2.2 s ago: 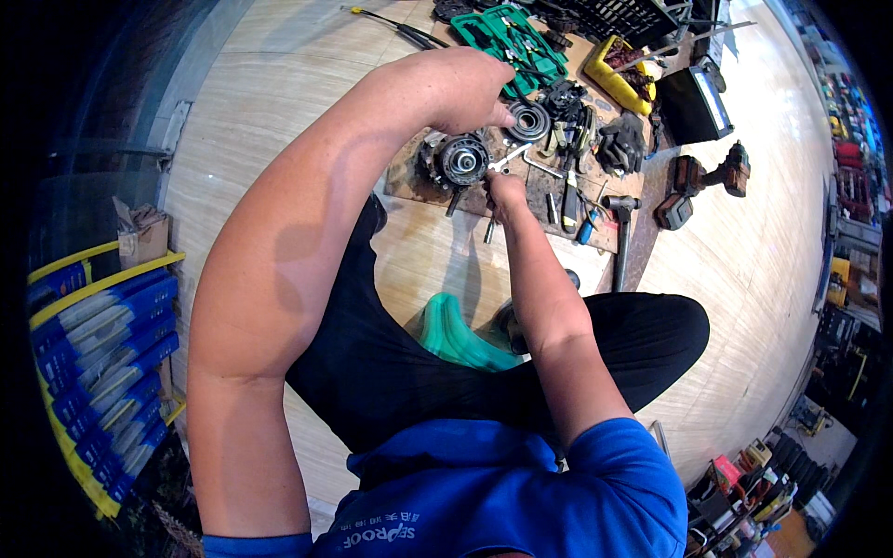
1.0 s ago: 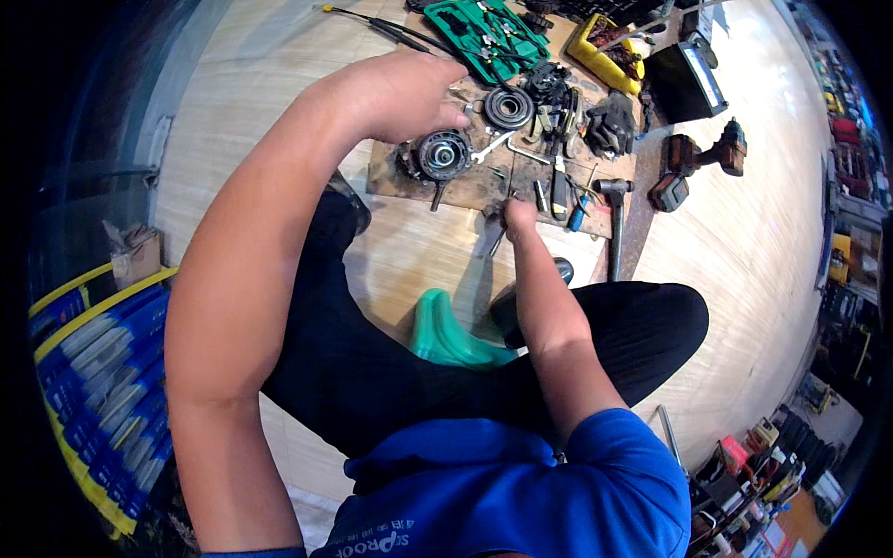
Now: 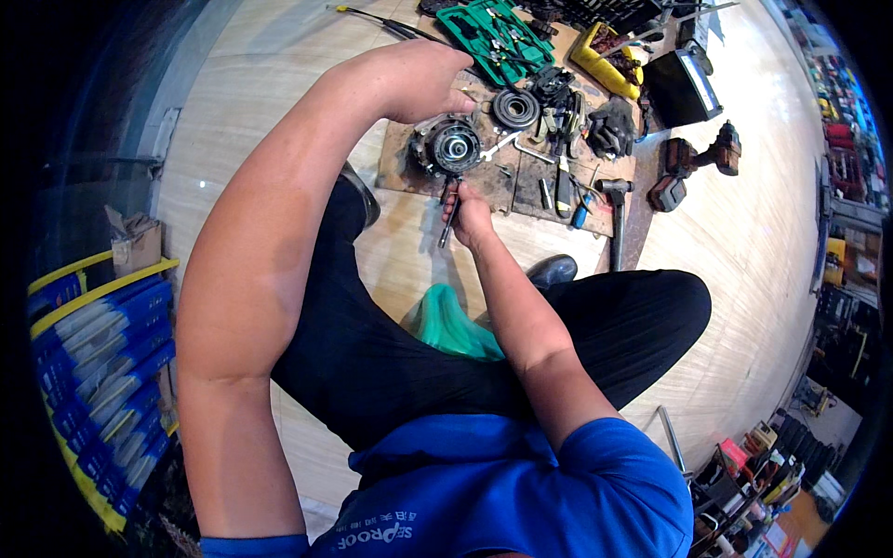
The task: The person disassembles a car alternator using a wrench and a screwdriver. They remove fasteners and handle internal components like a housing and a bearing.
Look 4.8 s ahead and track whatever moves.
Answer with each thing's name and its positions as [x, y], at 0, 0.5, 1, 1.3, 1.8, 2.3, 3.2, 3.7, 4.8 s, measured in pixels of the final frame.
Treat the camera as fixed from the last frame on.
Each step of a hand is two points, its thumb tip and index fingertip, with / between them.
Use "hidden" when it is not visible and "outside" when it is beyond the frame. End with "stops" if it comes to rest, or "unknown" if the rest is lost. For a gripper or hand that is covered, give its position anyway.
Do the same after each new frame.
metal socket wrench: [451, 219] [429, 212] [437, 216] [434, 220] [436, 218] [450, 224] [474, 218] [516, 188] [493, 185]
left hand: [465, 107]/[462, 60] [462, 115]/[466, 72] [437, 139]/[427, 106] [470, 165]/[467, 125] [471, 153]/[465, 128] [469, 156]/[466, 131] [470, 131]/[461, 105] [524, 135]/[527, 82] [465, 116]/[473, 68]
right hand: [462, 181]/[450, 188] [452, 179]/[439, 182] [449, 177]/[436, 186] [444, 182]/[433, 193] [421, 191]/[427, 191] [437, 234]/[435, 227] [460, 219]/[468, 225] [512, 205]/[518, 204] [496, 187]/[503, 194]

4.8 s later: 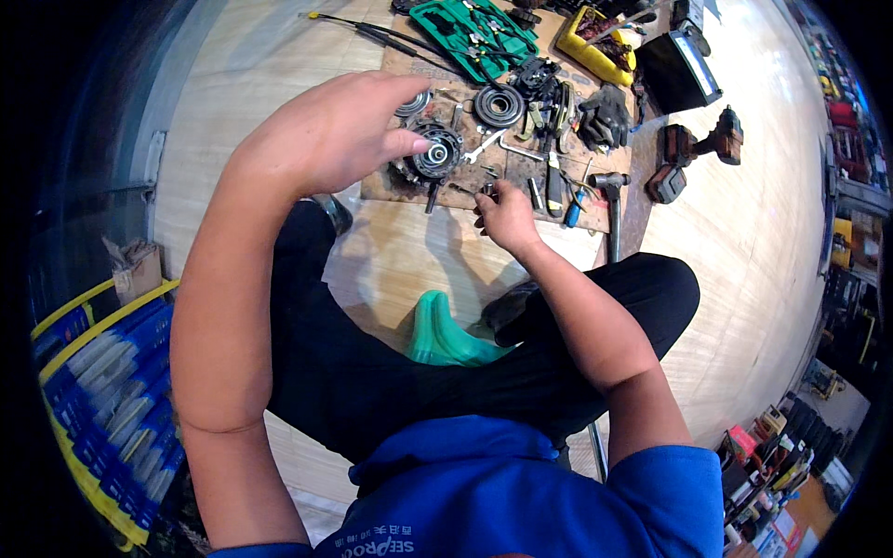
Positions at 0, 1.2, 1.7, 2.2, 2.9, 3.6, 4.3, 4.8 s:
right hand: [477, 195]/[485, 200] [469, 186]/[470, 191] [464, 183]/[464, 190] [463, 192]/[470, 195] [453, 208]/[456, 193] [461, 195]/[449, 187] [461, 193]/[472, 182] [465, 205]/[464, 184]

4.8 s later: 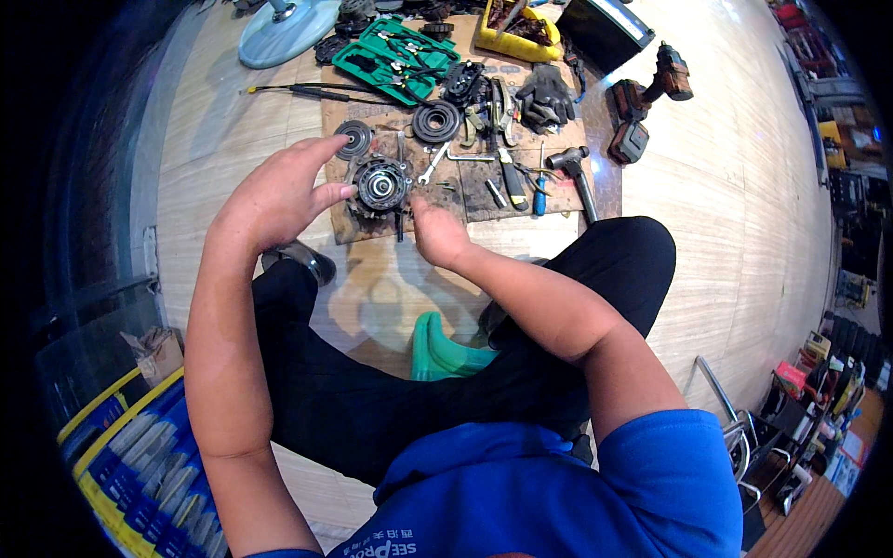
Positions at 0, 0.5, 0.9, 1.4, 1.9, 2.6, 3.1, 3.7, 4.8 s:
metal socket wrench: [414, 211] [406, 221] [409, 219] [412, 219] [400, 223] [426, 211] [421, 207] [412, 212] [428, 209]
left hand: [344, 191]/[343, 136] [338, 192]/[336, 136] [336, 193]/[332, 139] [336, 194]/[333, 138] [334, 193]/[332, 141] [336, 190]/[329, 139] [339, 190]/[331, 140] [340, 189]/[335, 142] [364, 191]/[353, 164]
right hand: [423, 226]/[417, 207] [398, 233]/[406, 225] [408, 232]/[408, 209] [413, 234]/[403, 215] [395, 235]/[392, 242] [422, 209]/[427, 221] [415, 204]/[419, 214] [419, 218]/[417, 212] [431, 215]/[423, 208]

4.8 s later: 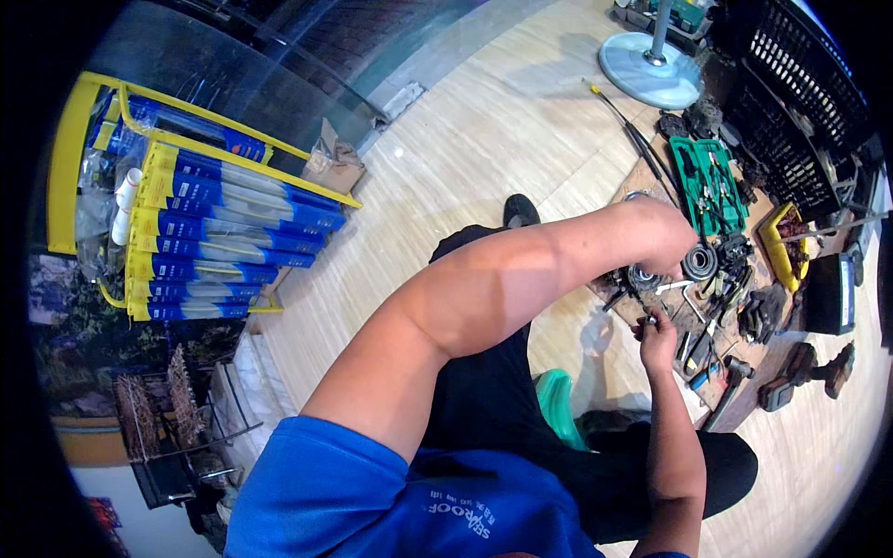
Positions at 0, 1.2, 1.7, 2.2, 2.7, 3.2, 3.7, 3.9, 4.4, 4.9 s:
left hand: [671, 279]/[674, 252] [664, 271]/[674, 241] [657, 262]/[674, 226] stops

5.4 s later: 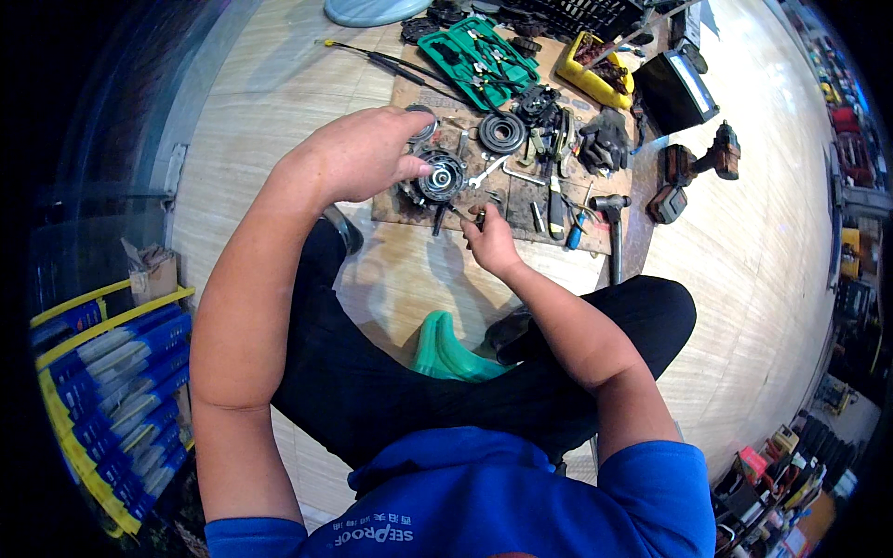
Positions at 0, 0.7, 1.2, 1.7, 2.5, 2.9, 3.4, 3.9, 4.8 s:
right hand: [464, 221]/[471, 215] [454, 233]/[457, 211] [458, 223]/[455, 208] [458, 217]/[456, 222] [448, 231]/[457, 217] [457, 234]/[457, 208] [462, 214]/[454, 217] [453, 229]/[456, 221] [463, 216]/[452, 210]

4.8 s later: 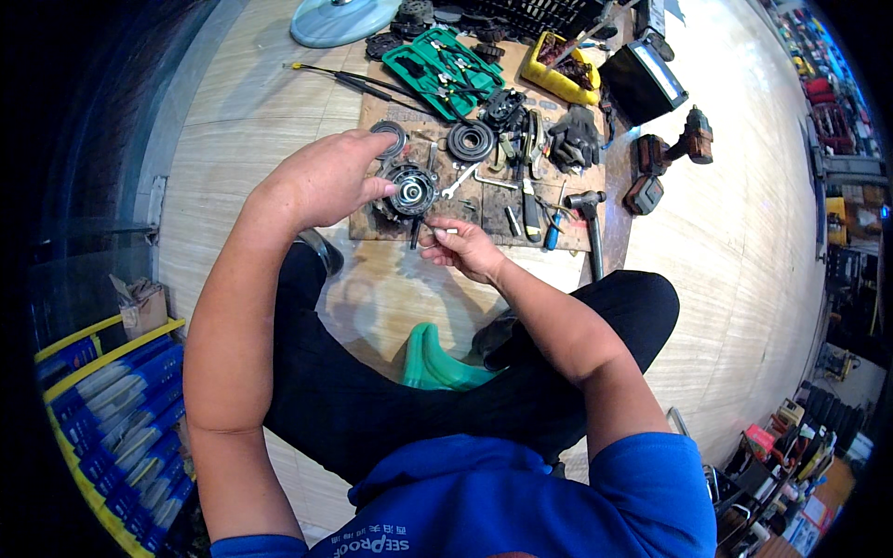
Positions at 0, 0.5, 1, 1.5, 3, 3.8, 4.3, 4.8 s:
right hand: [437, 228]/[427, 223] [429, 237]/[432, 232] [431, 237]/[432, 225] [442, 224]/[428, 219] [432, 238]/[428, 220] [427, 241]/[439, 236] [430, 243]/[440, 236] [444, 229]/[449, 216]

